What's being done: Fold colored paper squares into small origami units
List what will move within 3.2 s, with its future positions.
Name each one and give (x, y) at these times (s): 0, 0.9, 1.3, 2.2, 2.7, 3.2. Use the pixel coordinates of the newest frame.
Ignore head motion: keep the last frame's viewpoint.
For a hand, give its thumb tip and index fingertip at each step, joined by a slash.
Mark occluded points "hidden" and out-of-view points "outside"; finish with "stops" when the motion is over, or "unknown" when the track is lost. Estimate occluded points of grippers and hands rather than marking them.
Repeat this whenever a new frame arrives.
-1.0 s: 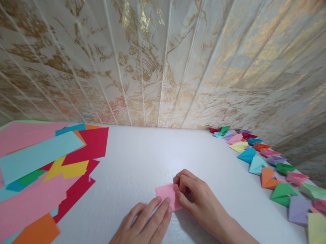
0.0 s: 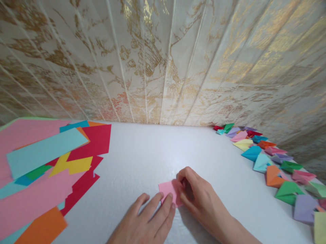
right hand: (182, 187)/(179, 189) (192, 200)/(176, 191) (188, 209)/(172, 193) (174, 197)/(175, 202) (171, 184)/(167, 188) (169, 182)/(169, 190)

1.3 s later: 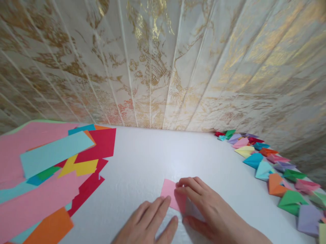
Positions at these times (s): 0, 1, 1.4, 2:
left hand: (166, 230)/(176, 219) (163, 229)/(169, 212) unknown
right hand: (190, 215)/(174, 198) (176, 202)/(177, 208) (173, 189)/(169, 193) (171, 187)/(171, 195)

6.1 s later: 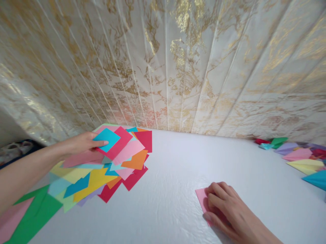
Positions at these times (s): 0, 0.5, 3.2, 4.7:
bright blue paper piece: (107, 139) (116, 134) (112, 165) (112, 165)
red paper rectangle: (119, 142) (127, 147) (127, 147) hidden
green paper sheet: (37, 213) (37, 213) (77, 206) (73, 192)
pink paper sheet: (14, 220) (14, 220) (49, 211) (56, 200)
left hand: (114, 144)/(110, 149) (123, 137)/(121, 140) (80, 182)/(87, 161) (126, 148)/(123, 150)

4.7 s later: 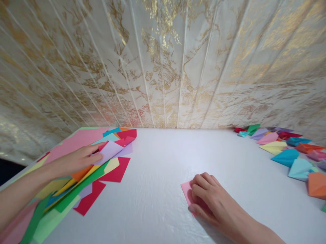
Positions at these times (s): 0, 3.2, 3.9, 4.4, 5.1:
red paper rectangle: hidden (94, 151) (76, 143) (84, 154) (83, 154)
pink paper strip: hidden (108, 147) (92, 136) (97, 146) (99, 147)
long light blue paper strip: hidden (85, 156) (75, 153) (86, 162) hidden
green paper sheet: (38, 213) (44, 224) stops
left hand: (105, 153)/(103, 155) (104, 137)/(104, 135) (85, 132)/(84, 136) (93, 138)/(91, 133) (103, 161)/(105, 157)

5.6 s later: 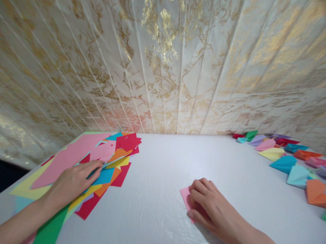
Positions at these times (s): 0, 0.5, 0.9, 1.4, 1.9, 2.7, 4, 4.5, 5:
small pink paper square: (187, 199) (187, 199) (187, 199) (187, 199) (189, 192) (196, 177) (194, 187) (199, 196) (198, 196)
light blue paper rectangle: (113, 163) (111, 171) (113, 171) (118, 182) stops
left hand: (99, 169)/(103, 167) (85, 178)/(100, 171) (109, 161)/(102, 149) (111, 161)/(104, 148) (147, 189)/(150, 172) (197, 221)/(198, 189) (194, 211)/(193, 198) (191, 217)/(195, 206) unknown
right hand: (191, 209)/(193, 212) (191, 208)/(194, 212) (191, 209)/(194, 212) (190, 208)/(194, 212) (203, 203)/(195, 198) (202, 201)/(194, 178) (205, 195)/(200, 193) (201, 189)/(202, 195) (202, 189)/(199, 192)

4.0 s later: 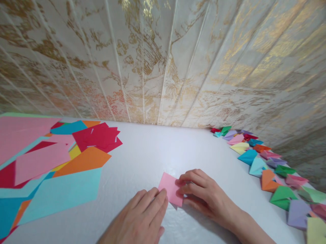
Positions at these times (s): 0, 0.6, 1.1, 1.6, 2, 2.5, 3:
small pink paper square: (172, 189) (176, 199) stops
left hand: (168, 219)/(169, 202) (165, 227)/(170, 211) unknown
right hand: (183, 200)/(178, 196) (178, 191)/(179, 198) (180, 190)/(177, 194) (180, 187)/(175, 196) (179, 191)/(173, 194) (188, 192)/(176, 175) (181, 193)/(177, 205)

